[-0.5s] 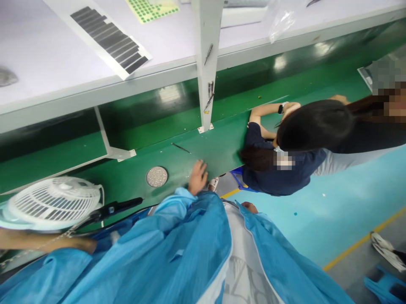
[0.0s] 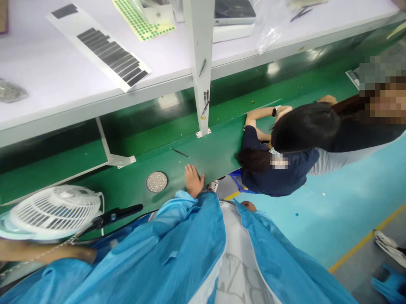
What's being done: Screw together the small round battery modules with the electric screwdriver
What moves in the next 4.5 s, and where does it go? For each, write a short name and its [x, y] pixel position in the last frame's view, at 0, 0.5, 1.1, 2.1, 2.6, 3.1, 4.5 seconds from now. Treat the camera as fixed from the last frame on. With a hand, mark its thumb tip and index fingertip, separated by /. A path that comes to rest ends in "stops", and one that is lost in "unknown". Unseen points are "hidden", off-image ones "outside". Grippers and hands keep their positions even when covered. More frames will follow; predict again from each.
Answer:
thin black stick tool: [180, 153] [180, 153] [180, 153] [206, 173] [209, 169] [212, 163] [213, 194]
left hand: [204, 175]/[195, 166] [193, 168]/[183, 159] [204, 165]/[206, 164] [208, 173]/[206, 173] [190, 152]/[190, 155] [207, 157]/[210, 158] [207, 193]/[212, 192]

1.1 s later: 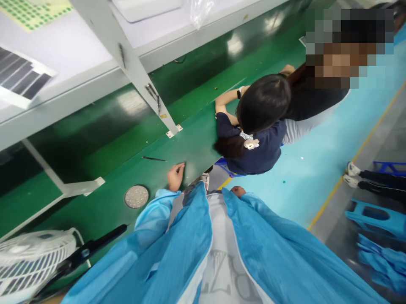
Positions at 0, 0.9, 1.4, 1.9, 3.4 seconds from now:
thin black stick tool: [154, 159] [188, 172] [188, 168] [188, 163] [200, 190]
left hand: [183, 166]/[185, 164] [190, 172]/[188, 173] [163, 156]/[164, 159] [181, 158]/[184, 158] [193, 192]/[198, 189]

